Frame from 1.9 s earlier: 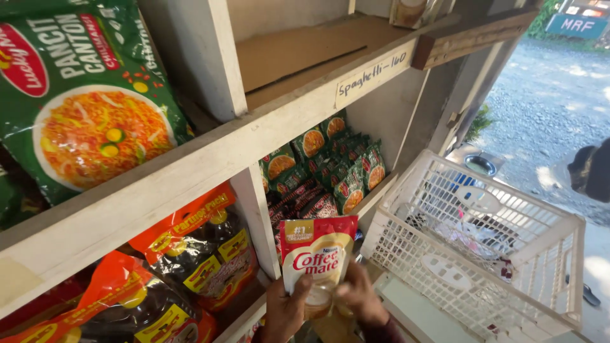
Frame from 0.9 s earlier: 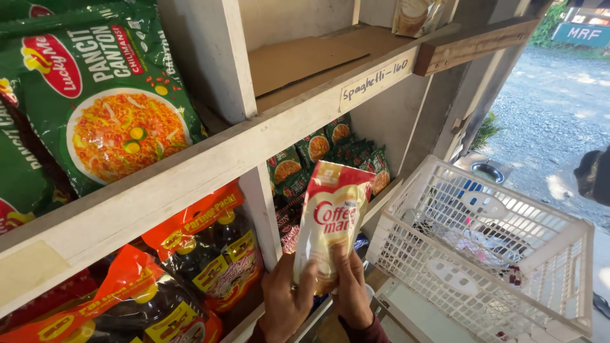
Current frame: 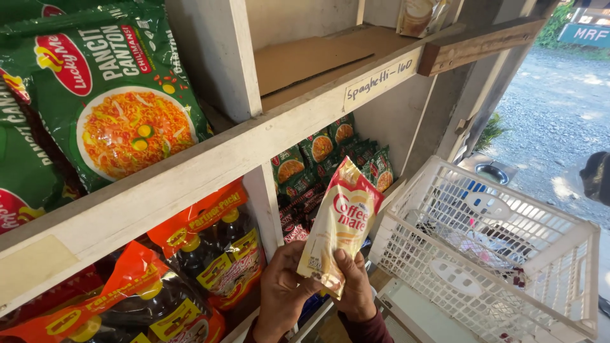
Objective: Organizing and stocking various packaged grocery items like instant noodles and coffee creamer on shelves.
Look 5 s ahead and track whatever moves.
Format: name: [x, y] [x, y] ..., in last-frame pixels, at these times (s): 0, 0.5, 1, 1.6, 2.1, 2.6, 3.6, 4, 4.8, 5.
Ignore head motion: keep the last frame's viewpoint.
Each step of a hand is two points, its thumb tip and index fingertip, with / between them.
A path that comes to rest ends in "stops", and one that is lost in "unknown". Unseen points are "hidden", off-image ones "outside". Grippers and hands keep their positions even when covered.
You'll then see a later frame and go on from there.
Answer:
red and cream Coffee mate pouch: [343, 225] [341, 224] [342, 231] [357, 218] [447, 0] outside outside outside hidden hidden
left hand: [321, 279]/[310, 251] [321, 281]/[306, 250] [319, 281]/[318, 265] [334, 252]/[339, 227] [364, 128]/[352, 91] [353, 84]/[339, 69] [425, 22]/[419, 24] [413, 40]/[412, 32] [440, 114]/[440, 91] [380, 252]/[379, 224]
right hand: [342, 251]/[329, 238] [339, 270]/[328, 245] [337, 281]/[334, 248] [356, 262]/[351, 229] [414, 82]/[426, 59] [416, 2]/outside [423, 18]/[438, 10] [431, 13]/[445, 3] unknown

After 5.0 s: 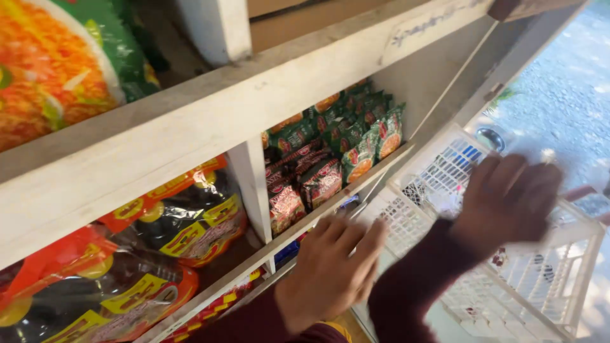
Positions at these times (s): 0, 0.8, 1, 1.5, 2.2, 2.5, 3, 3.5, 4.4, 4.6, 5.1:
red and cream Coffee mate pouch: hidden hidden hidden [332, 229] [280, 272] [268, 265] [317, 239] [340, 223] outside outside outside
left hand: [375, 254]/[382, 222] [274, 335]/[270, 325] [274, 332]/[269, 319] [279, 326]/[275, 299] [294, 305]/[295, 277] [266, 291]/[270, 278] [305, 305]/[293, 261] [316, 295]/[318, 256] [568, 81]/[576, 14] outside outside
right hand: [522, 190]/[518, 184] [318, 204]/[311, 206] [312, 201]/[312, 201] [346, 220]/[337, 213] [300, 296]/[298, 261] [293, 287]/[284, 256] [323, 271]/[327, 242] [324, 268]/[324, 244] [592, 109]/[597, 79] outside outside

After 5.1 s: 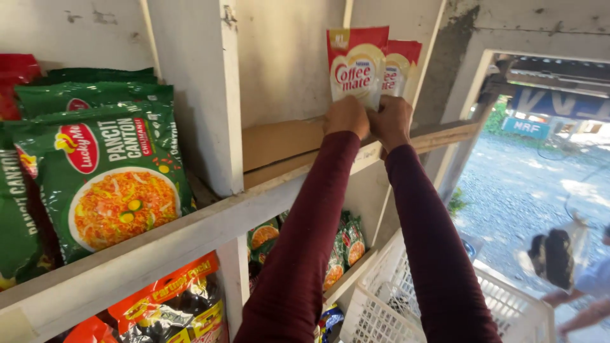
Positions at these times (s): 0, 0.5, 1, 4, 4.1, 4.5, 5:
left hand: [356, 105]/[352, 109] [341, 132]/[334, 132] [361, 124]/[356, 128] unknown
right hand: [367, 109]/[377, 110] [361, 117]/[375, 120] [360, 113]/[380, 119] [308, 315]/[307, 316] [316, 315]/[313, 315] outside outside/[363, 312]

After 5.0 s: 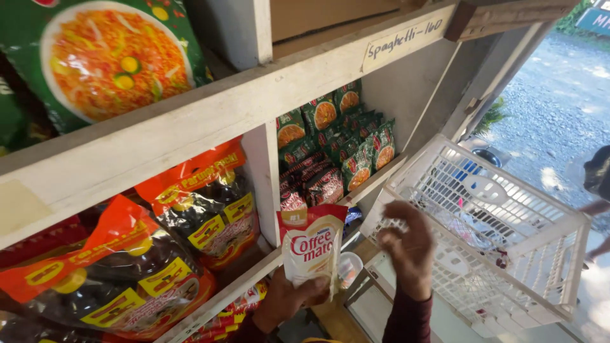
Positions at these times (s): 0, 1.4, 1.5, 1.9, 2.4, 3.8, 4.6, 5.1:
red and cream Coffee mate pouch: [312, 250] [557, 51] outside outside outside hidden hidden hidden
left hand: [324, 282]/[325, 263] [449, 109]/[455, 68] [466, 43]/outside outside [426, 10]/[421, 1] outside/[310, 324] outside [316, 328]/[301, 287]
right hand: [379, 233]/[396, 206] [458, 139]/[464, 109] [478, 63]/[508, 34] outside outside [321, 255]/[318, 247] [327, 239]/[326, 230] [344, 266]/[343, 269]

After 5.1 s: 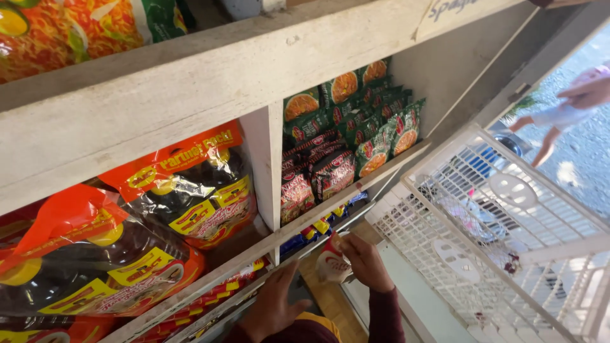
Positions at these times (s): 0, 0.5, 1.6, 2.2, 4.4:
red and cream Coffee mate pouch: [334, 260] [310, 263] hidden hidden hidden
left hand: [307, 301]/[296, 259] [305, 274]/[309, 264] [333, 272]/[330, 231] outside [568, 85]/[569, 49]
right hand: [342, 244]/[341, 246] [324, 274]/[330, 235] unknown

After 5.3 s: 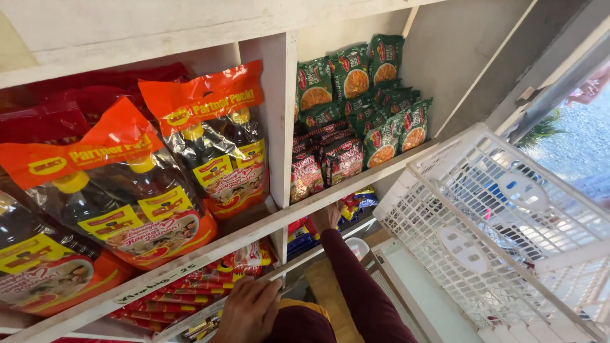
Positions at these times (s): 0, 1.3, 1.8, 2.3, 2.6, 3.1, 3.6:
red and cream Coffee mate pouch: hidden [290, 224] [333, 197] [353, 131] [359, 104] hidden outside
left hand: [277, 297]/[278, 281] [289, 256]/[290, 233] unknown
right hand: [314, 205]/[316, 201] [300, 232]/[294, 222] [374, 183]/[365, 180] [347, 221]/[376, 128] [348, 196]/[361, 145] outside outside

